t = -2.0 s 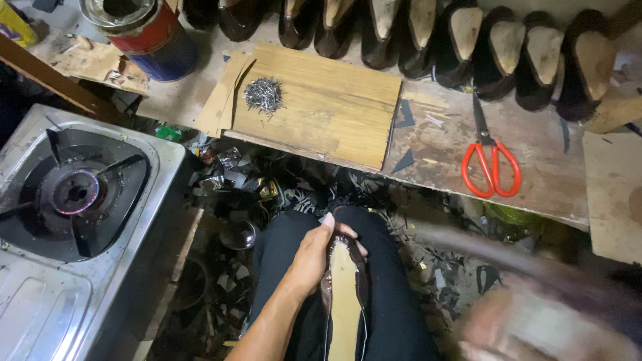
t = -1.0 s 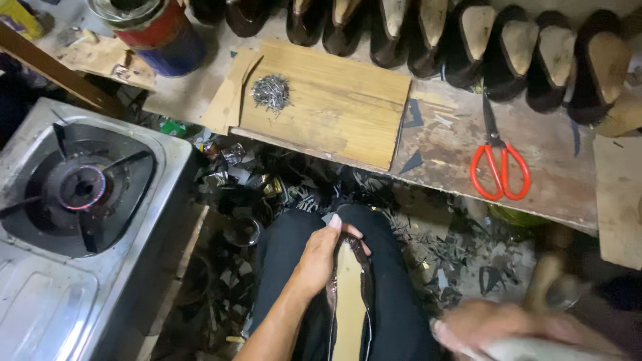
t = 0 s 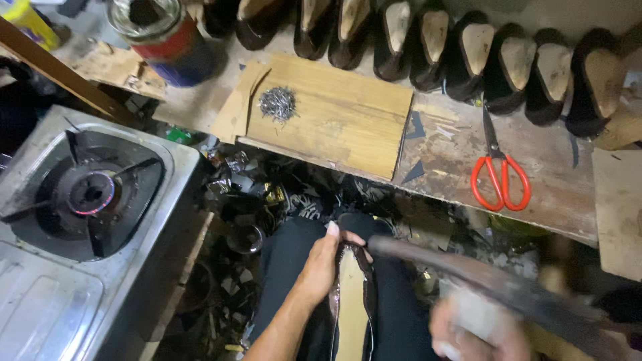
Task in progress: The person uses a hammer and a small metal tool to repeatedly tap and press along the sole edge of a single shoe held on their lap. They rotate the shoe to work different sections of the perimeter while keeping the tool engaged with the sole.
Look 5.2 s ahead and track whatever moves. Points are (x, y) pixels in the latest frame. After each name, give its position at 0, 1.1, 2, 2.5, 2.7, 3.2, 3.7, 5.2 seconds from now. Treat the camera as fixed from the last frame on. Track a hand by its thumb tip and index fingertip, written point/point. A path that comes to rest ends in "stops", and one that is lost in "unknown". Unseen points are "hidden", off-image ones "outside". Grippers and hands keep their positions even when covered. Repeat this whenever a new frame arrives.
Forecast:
cobbler's hammer with white wrapped handle: (481, 306) (539, 338) (398, 300) (457, 315) (425, 294) (394, 266) (443, 172) (450, 185)
right hand: (420, 312)/(422, 296) (426, 328)/(427, 303) (412, 320)/(421, 296) (432, 340)/(421, 322) (406, 310)/(409, 295) (401, 289)/(408, 266) (447, 196)/(457, 171) (371, 294)/(372, 275)

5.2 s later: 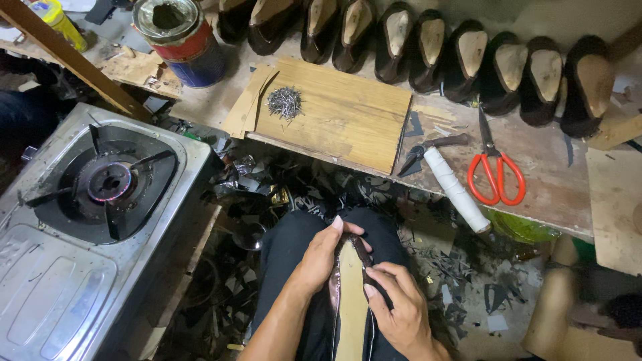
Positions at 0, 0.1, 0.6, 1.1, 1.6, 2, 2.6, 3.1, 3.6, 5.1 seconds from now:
dark brown leather shoe on a wooden last: (353, 299) (353, 298) (352, 296) (352, 300) (332, 310) (345, 300) (364, 334) (369, 329) (351, 335) (354, 332)
left hand: (336, 219)/(361, 233) (337, 219)/(360, 233) (339, 218)/(360, 233) (346, 237)/(352, 236) (287, 246)/(316, 251) (285, 255)/(349, 253) (328, 282)/(324, 256) outside/(361, 291) (366, 346)/(356, 277) (368, 341)/(350, 273)
right hand: (370, 287)/(372, 269) (371, 287)/(372, 269) (379, 329)/(379, 312) (389, 348)/(389, 328) (377, 292)/(380, 270) (389, 329)/(385, 296) (382, 339)/(386, 292) (375, 347)/(373, 273) (358, 352)/(359, 287) outside/(403, 348)

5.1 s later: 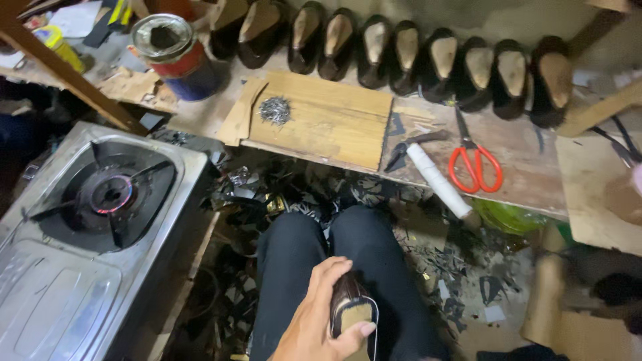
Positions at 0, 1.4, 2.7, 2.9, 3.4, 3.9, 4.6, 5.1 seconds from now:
dark brown leather shoe on a wooden last: (353, 319) (403, 360) outside (395, 349) (376, 320) (355, 302) (357, 300) (338, 308)
small metal pincers with white wrapped handles: hidden outside outside outside (428, 348) (384, 313) (391, 307) (407, 290)
left hand: (368, 327)/(346, 264) outside/(426, 333) outside/(424, 334) outside/(411, 314) (386, 341)/(381, 282) (364, 313)/(352, 257) (367, 301)/(354, 250) (340, 291)/(325, 247)
right hand: (409, 356)/(403, 340) outside outside outside (420, 359)/(417, 338) (378, 318)/(380, 316) (399, 320)/(389, 286) (407, 300)/(401, 281)

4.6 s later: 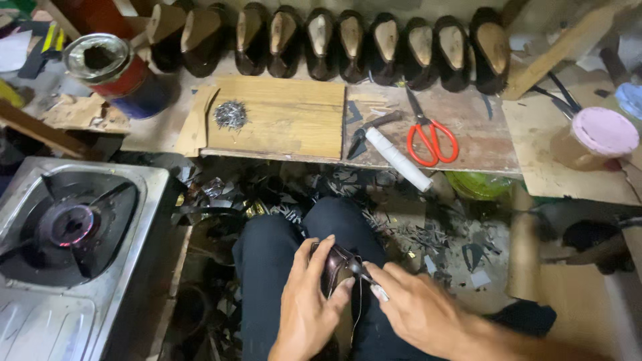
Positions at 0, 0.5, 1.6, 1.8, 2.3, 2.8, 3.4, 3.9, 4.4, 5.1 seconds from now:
dark brown leather shoe on a wooden last: (339, 284) (323, 296) (328, 287) (339, 283) (342, 287) (334, 278) (347, 277) (336, 274) (335, 294) (335, 299)
small metal pincers with white wrapped handles: (373, 285) (388, 267) (375, 260) (388, 281) (390, 284) (358, 280) (391, 282) (362, 281) (381, 295) (374, 309)
left hand: (348, 283)/(329, 237) (322, 279)/(302, 239) (331, 279)/(310, 239) (351, 289)/(329, 241) (357, 295)/(336, 245) (340, 278)/(319, 234) (359, 296)/(344, 234) (342, 279)/(324, 232) (325, 284)/(319, 245) (329, 302)/(326, 262)
right hand: (382, 296)/(368, 265) (389, 276)/(381, 259) (375, 268)/(364, 265) (391, 295)/(385, 296) (389, 300)/(365, 281) (355, 293)/(350, 275) (394, 296)/(382, 288) (358, 284)/(353, 261) (389, 315)/(370, 310) (374, 320)/(359, 300)

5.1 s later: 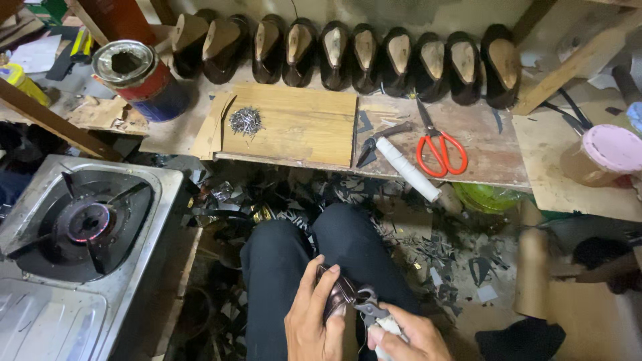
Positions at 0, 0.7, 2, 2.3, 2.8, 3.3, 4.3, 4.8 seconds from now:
dark brown leather shoe on a wooden last: (341, 306) (343, 300) (347, 290) (342, 293) (340, 297) (346, 292) (320, 246) (322, 244)
small metal pincers with white wrapped handles: (379, 319) (377, 314) (403, 278) (399, 285) (394, 289) (386, 286) (340, 296) (340, 288)
left hand: (334, 309)/(333, 269) (339, 299)/(337, 261) (337, 286)/(333, 257) (332, 291)/(327, 260) (328, 294)/(324, 263) (345, 306)/(328, 268) (298, 292)/(298, 263) (305, 294)/(305, 261)
right hand: (379, 330)/(364, 309) (375, 322)/(373, 305) (395, 283)/(392, 275) (389, 287)/(389, 283) (381, 293)/(384, 289) (377, 291)/(378, 286) (344, 306)/(339, 301) (353, 302)/(333, 272)

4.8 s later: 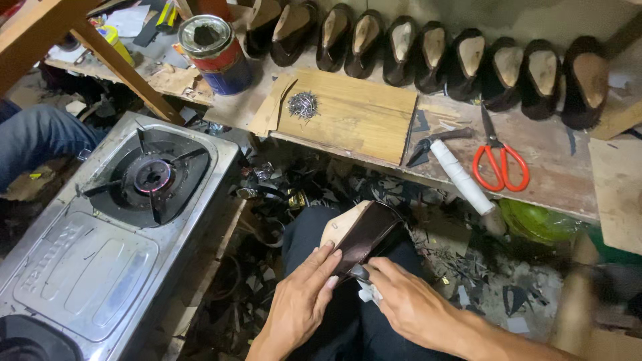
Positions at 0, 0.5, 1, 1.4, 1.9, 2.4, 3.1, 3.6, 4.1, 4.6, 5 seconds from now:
dark brown leather shoe on a wooden last: (356, 238) (357, 239) (361, 236) (363, 235) (368, 235) (368, 238) (369, 235) (368, 239) (354, 246) (359, 242) (359, 241)
small metal pincers with white wrapped handles: (367, 285) (361, 281) (360, 281) (367, 278) (372, 276) (397, 268) (393, 258) (390, 257) (389, 264) (414, 295) (374, 285)
left hand: (332, 282)/(337, 251) (325, 277)/(332, 250) (342, 265)/(349, 238) (347, 259)/(353, 235) (353, 260)/(356, 233) (353, 263)/(360, 230) (363, 243)/(359, 222) (350, 256)/(357, 215) (328, 254)/(333, 236) (339, 266)/(334, 233) (342, 277)/(334, 232)
right hand: (378, 301)/(363, 268) (380, 301)/(366, 269) (378, 301)/(367, 268) (380, 296)/(369, 264) (385, 292)/(379, 262) (399, 278)/(391, 271) (407, 280)/(407, 261) (394, 263)/(398, 263) (387, 271)/(397, 275) (392, 287)/(391, 274) (369, 285)/(378, 278)

